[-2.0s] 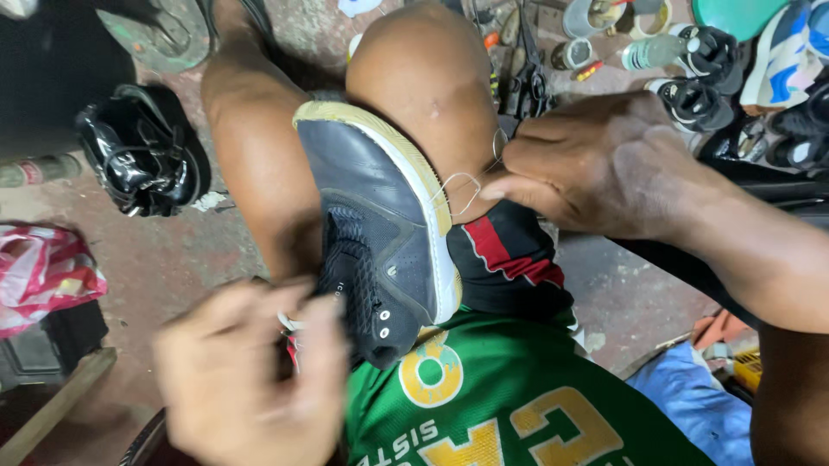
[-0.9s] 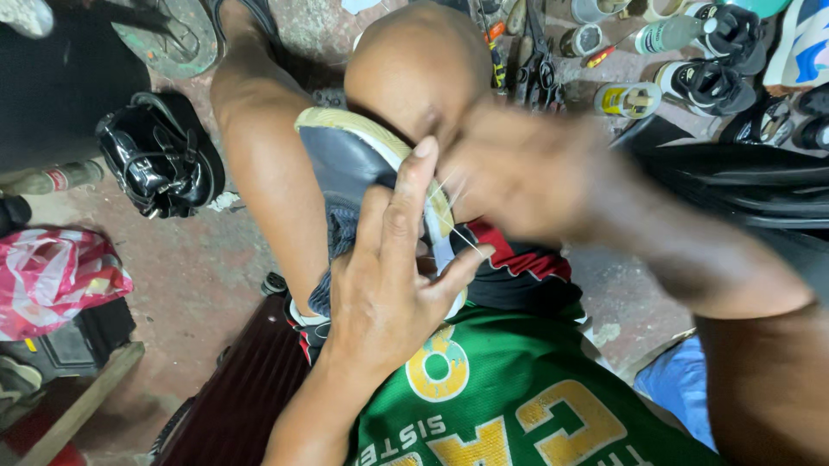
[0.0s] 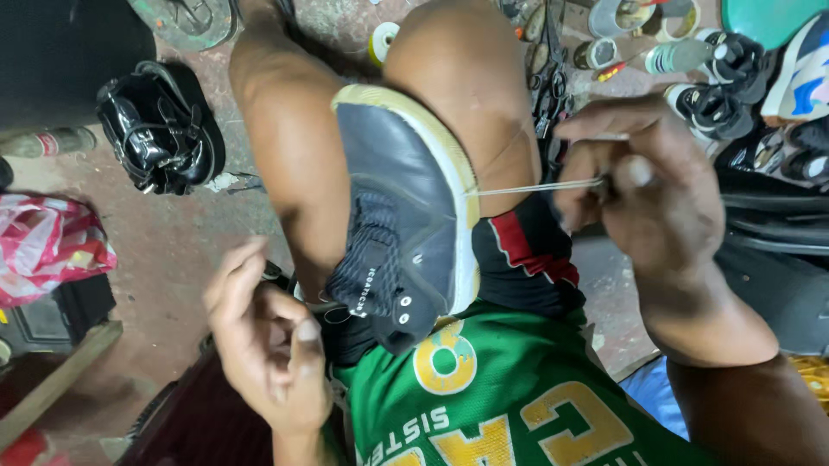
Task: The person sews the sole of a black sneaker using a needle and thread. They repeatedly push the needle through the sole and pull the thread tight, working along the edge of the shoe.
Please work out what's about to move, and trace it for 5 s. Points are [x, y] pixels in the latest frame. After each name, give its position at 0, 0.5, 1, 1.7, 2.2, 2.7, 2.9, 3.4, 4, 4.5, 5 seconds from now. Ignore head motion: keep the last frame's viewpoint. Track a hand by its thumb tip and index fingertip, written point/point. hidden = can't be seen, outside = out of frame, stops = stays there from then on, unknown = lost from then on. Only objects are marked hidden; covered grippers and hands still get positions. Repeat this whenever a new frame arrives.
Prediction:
sewing awl needle: [601, 184] [520, 177] [519, 174] [506, 183] [520, 197] [527, 196] [562, 188] [463, 214] [439, 165] hidden hidden
white sewing thread: [525, 189] [513, 185] [510, 163] [483, 179] [488, 196] [477, 205] [489, 197] [480, 126] [473, 102] [487, 132] [499, 155]
left hand: [325, 307]/[274, 247] [363, 311]/[345, 332] [255, 335]/[262, 373] [379, 284]/[380, 283] [374, 284]/[373, 303] [340, 311]/[345, 321] [351, 313]/[344, 329] [375, 296]/[375, 292] [374, 292]/[367, 290] [379, 327]/[382, 291] [352, 285]/[362, 210]
right hand: [607, 162]/[565, 130] [456, 215]/[482, 130] [455, 209]/[478, 125] [446, 221]/[457, 137] [480, 252]/[480, 118] [490, 218]/[506, 196] [513, 198]/[530, 200] [425, 205]/[452, 211] [398, 146]/[428, 165] [474, 126]/[475, 145] [559, 182]/[535, 169]

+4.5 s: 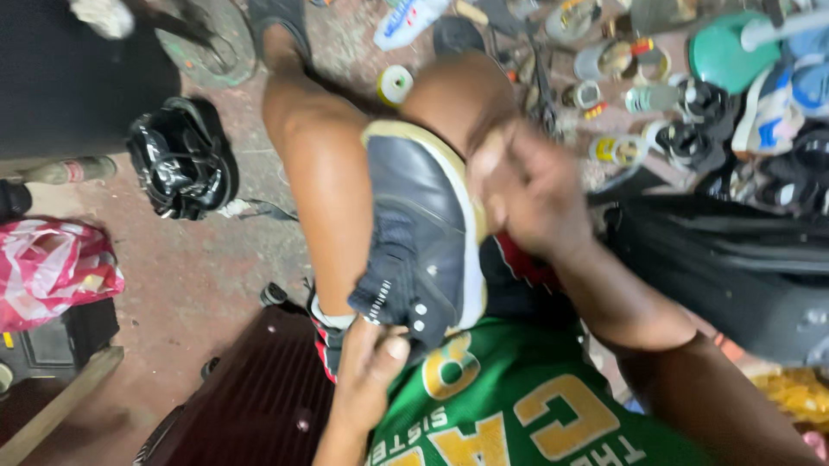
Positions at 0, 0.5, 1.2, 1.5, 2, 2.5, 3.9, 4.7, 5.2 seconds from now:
black sneaker with white and tan sole: [421, 239] [420, 239] [416, 240] [416, 240] [415, 242] [417, 250] [447, 217] [438, 226] [433, 229]
sewing awl needle: hidden hidden [481, 212] [479, 210] [477, 200] [476, 202] [532, 194] [536, 199] [488, 206]
white sewing thread: [496, 162] [505, 182] [505, 182] [505, 182] [505, 182] [502, 184] [327, 316] [364, 345] [484, 193]
left hand: [398, 339]/[398, 306] [378, 296]/[384, 231] [380, 301]/[388, 231] [381, 307]/[394, 233] [397, 317]/[409, 257] [401, 320]/[433, 289] [279, 330]/[283, 340] [337, 372]/[339, 365] [414, 267]/[427, 245]
right hand: [488, 158]/[488, 174] [559, 205]/[538, 194] [511, 231]/[488, 207] [512, 233]/[486, 206] [517, 228]/[488, 199] [515, 220]/[496, 210] [515, 203]/[509, 189] [516, 208]/[506, 196] [513, 213]/[505, 206]

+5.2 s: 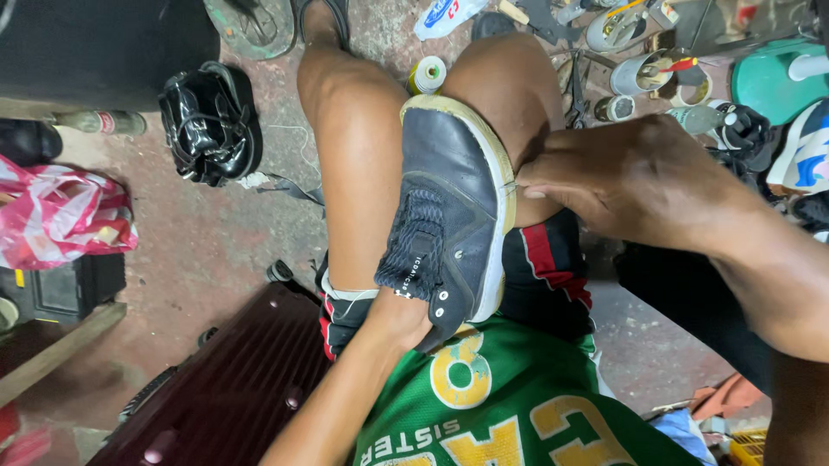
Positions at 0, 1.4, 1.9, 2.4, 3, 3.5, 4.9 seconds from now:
black sneaker with white and tan sole: [451, 217] [425, 225] [425, 227] [427, 227] [448, 217] [468, 212] [439, 190]
sewing awl needle: [516, 185] hidden hidden hidden [548, 186] hidden hidden
white sewing thread: [508, 185] [335, 291] [340, 297] [337, 295] [510, 192] [524, 171] [509, 238]
left hand: [427, 251]/[443, 232] [426, 203]/[430, 195] [423, 239]/[429, 222] [431, 227]/[436, 215] [345, 270]/[334, 259] [505, 188]/[505, 182] [537, 235]/[508, 111]
right hand: [541, 195]/[534, 185] [543, 186]/[518, 172] [525, 208]/[527, 187] [502, 198]/[559, 180] [551, 192]/[598, 181] [529, 225]/[541, 192] [655, 164]/[637, 140]

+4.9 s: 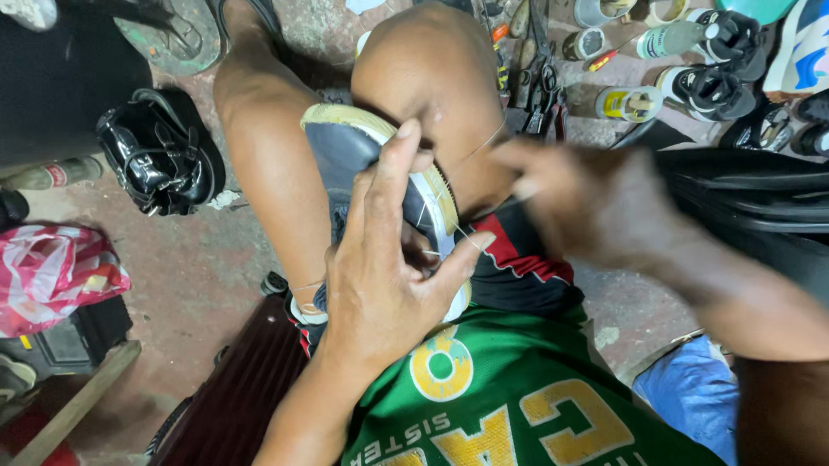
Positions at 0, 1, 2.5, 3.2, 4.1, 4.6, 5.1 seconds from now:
black sneaker with white and tan sole: [369, 207] [395, 219] [387, 226] [390, 236] [384, 227] hidden hidden
sewing awl needle: hidden [481, 184] [480, 193] [426, 208] [435, 174] [610, 208] [617, 260]
white sewing thread: [464, 236] [479, 164] [464, 187] [438, 119] [474, 168] [488, 187] [510, 217]
left hand: [477, 243]/[404, 121] [289, 347]/[288, 387] [358, 294]/[356, 290] [379, 301]/[380, 282] [379, 246]/[380, 224] unknown
right hand: [604, 128]/[581, 104] [422, 224]/[430, 141] [443, 237]/[446, 161] [377, 189]/[405, 198] [393, 157]/[405, 174] [581, 194]/[576, 203] [586, 263]/[607, 239]

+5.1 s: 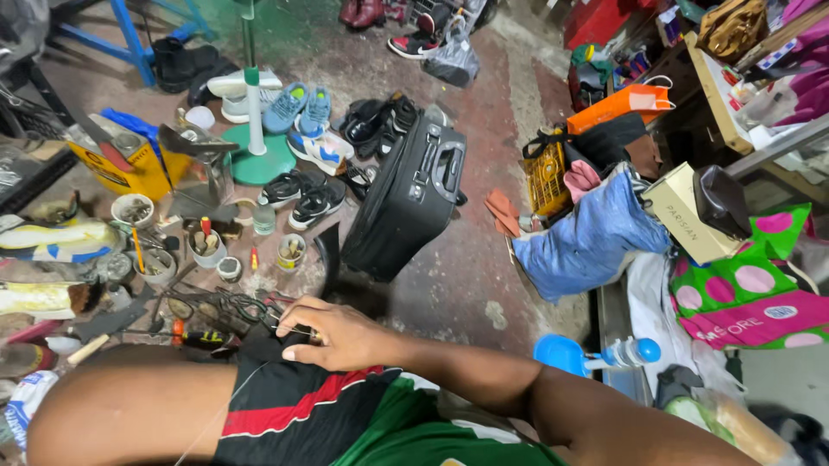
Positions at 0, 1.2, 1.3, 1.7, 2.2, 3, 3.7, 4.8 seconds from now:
sewing awl needle: [301, 331] hidden hidden outside outside outside outside hidden
white sewing thread: [220, 408] hidden hidden outside outside outside hidden hidden
left hand: [180, 465]/[198, 429] outside outside outside outside outside outside outside
right hand: [288, 357]/[280, 334] outside outside/[16, 434] [131, 450]/[99, 456] outside outside outside outside

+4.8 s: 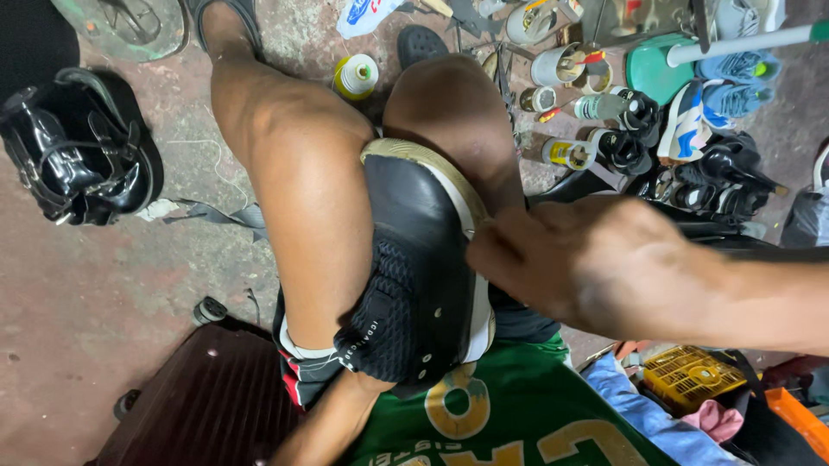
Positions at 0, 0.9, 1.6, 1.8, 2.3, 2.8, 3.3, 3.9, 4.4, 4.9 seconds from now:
black sneaker with white and tan sole: [417, 265] [470, 262] [460, 258] [453, 262] [412, 256] [406, 255] [409, 255] [406, 257] [403, 256] [458, 272]
sewing awl needle: hidden [594, 234] [588, 244] [596, 248] hidden hidden hidden hidden [525, 211] [561, 211]
white sewing thread: hidden hidden [394, 440] [341, 355] [324, 350] [332, 338] [331, 337] [334, 338] [328, 341] [528, 222]
left hand: [420, 290]/[420, 268] [239, 363]/[217, 357] [325, 423]/[336, 416] [377, 358]/[392, 352] [422, 275]/[422, 252] [417, 263]/[419, 239] [417, 263]/[421, 238] [411, 267]/[417, 240] [411, 273]/[421, 246] [380, 341]/[365, 328]
right hand: [521, 259]/[495, 238] [572, 236]/[564, 226] [563, 244]/[556, 234] [572, 249]/[555, 234] [565, 251]/[550, 242] [563, 217]/[540, 217] [551, 212]/[535, 210] [529, 240]/[542, 224] [519, 229]/[584, 203] [551, 233]/[612, 214]

